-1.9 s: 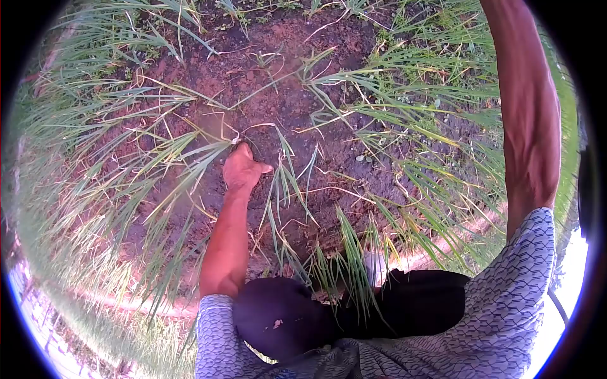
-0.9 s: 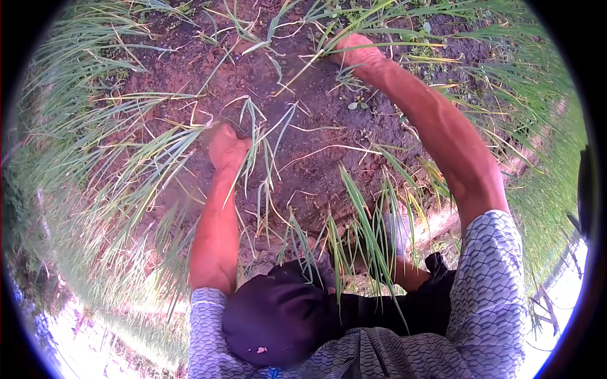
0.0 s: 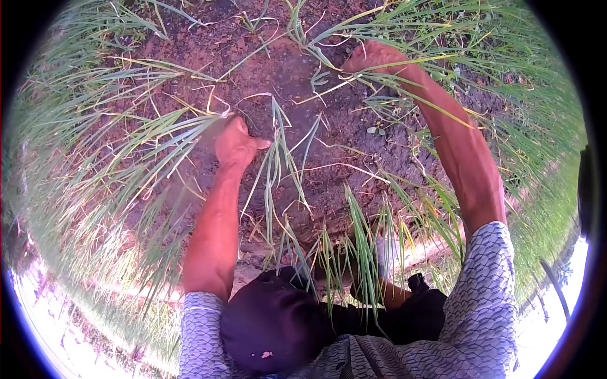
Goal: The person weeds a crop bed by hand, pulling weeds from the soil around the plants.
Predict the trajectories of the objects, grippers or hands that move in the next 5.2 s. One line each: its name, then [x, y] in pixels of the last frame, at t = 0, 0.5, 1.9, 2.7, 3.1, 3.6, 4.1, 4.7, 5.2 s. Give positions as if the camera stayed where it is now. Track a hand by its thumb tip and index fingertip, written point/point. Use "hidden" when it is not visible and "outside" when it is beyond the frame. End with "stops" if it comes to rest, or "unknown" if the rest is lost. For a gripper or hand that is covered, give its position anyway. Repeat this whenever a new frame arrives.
bunch of small green weeds: hidden [363, 60] [346, 58] [373, 48] [387, 44] [386, 39] hidden hidden [416, 65]
right hand: [349, 70]/[359, 70] [363, 64]/[368, 63] [341, 73]/[343, 62] [369, 53]/[376, 47] [380, 43]/[384, 45] [376, 43]/[381, 37] [370, 37]/[373, 30] [364, 32]/[367, 31] [414, 72]/[411, 64]

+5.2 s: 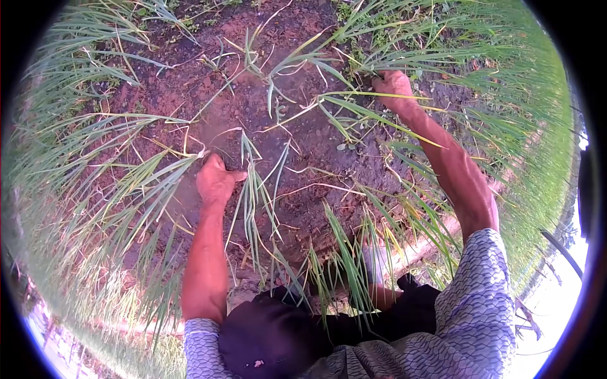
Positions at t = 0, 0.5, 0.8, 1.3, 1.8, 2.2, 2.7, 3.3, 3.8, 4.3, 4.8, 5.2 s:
bunch of small green weeds: [376, 75] [359, 64] [359, 67] [358, 67] [361, 76] [353, 75] [388, 75] [369, 94] [387, 59] [406, 56] [386, 41] [408, 44]
right hand: [374, 82]/[372, 74] [358, 70]/[353, 65] [365, 72]/[363, 71] [360, 72]/[358, 67] [360, 90]/[358, 84] [346, 81]/[357, 80] [374, 77]/[381, 69] [377, 106]/[366, 93] [387, 63]/[383, 56] [395, 55]/[395, 53] [385, 54]/[383, 49] [395, 40]/[401, 44]

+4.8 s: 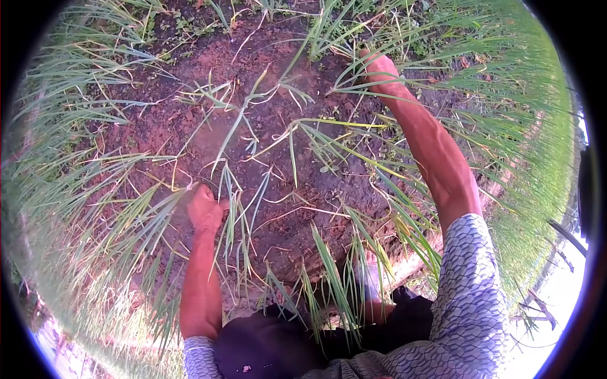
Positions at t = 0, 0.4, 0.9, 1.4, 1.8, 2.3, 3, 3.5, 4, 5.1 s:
bunch of small green weeds: [363, 51] [387, 52] [360, 45] [342, 26] [348, 28] [329, 33] [311, 29] [325, 26] [368, 28] [337, 33]
right hand: [363, 66]/[361, 60] [372, 49]/[380, 52] [357, 55]/[362, 53] [346, 32]/[348, 27] [338, 37]/[343, 34] [325, 34]/[330, 31] [312, 37]/[312, 27] [324, 33]/[330, 31] [355, 27]/[360, 24] [324, 36]/[326, 33]

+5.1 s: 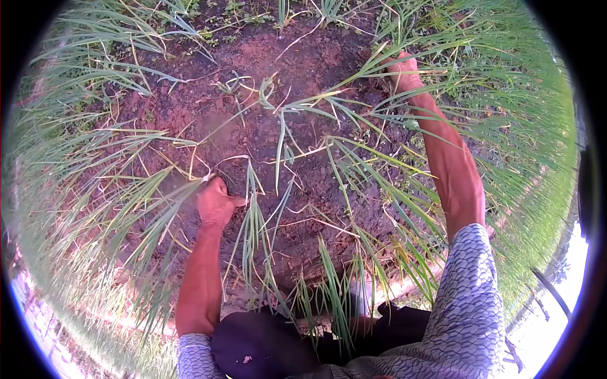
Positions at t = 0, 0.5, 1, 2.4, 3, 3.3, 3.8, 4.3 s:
bunch of small green weeds: [385, 59] [361, 59] [363, 78] [340, 18] [343, 15] [337, 10] [326, 6] [297, 26]
right hand: [373, 59]/[374, 56] [361, 65]/[365, 63] [363, 89]/[370, 84] [339, 25]/[351, 23] [340, 20]/[346, 17] [332, 14]/[337, 13] [324, 8]/[326, 7] [297, 36]/[299, 30]

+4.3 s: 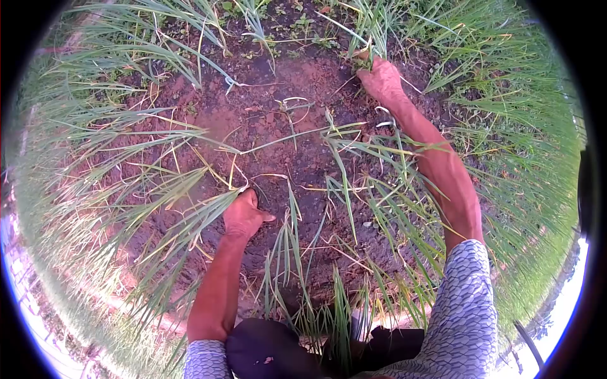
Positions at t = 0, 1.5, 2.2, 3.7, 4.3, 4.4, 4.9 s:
bunch of small green weeds: [363, 63] [289, 55] [256, 54] hidden hidden hidden hidden
left hand: [274, 218]/[252, 209] [273, 218]/[251, 209] [273, 219]/[252, 209] [269, 220]/[252, 209] [248, 204]/[239, 194] [233, 198]/[228, 188] [225, 199]/[220, 182]
right hand: [362, 72]/[363, 66] [301, 55]/[297, 47] [261, 61]/[263, 54] unknown

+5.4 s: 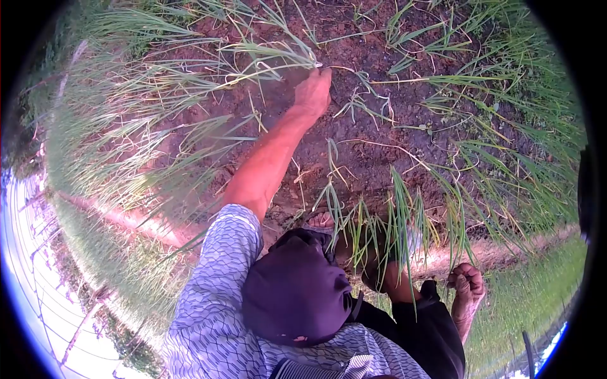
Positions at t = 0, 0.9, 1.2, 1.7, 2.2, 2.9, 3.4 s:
left hand: [326, 86]/[325, 80] [324, 59]/[313, 55] [317, 51]/[312, 51] [285, 42]/[282, 40] [274, 22]/[270, 12] outside [333, 129]/[325, 115]
right hand: [463, 275]/[463, 267] [459, 276]/[457, 273] [460, 273]/[459, 271] [461, 272]/[459, 269] [462, 270]/[461, 267] [465, 275]/[465, 268] [466, 297]/[470, 284]

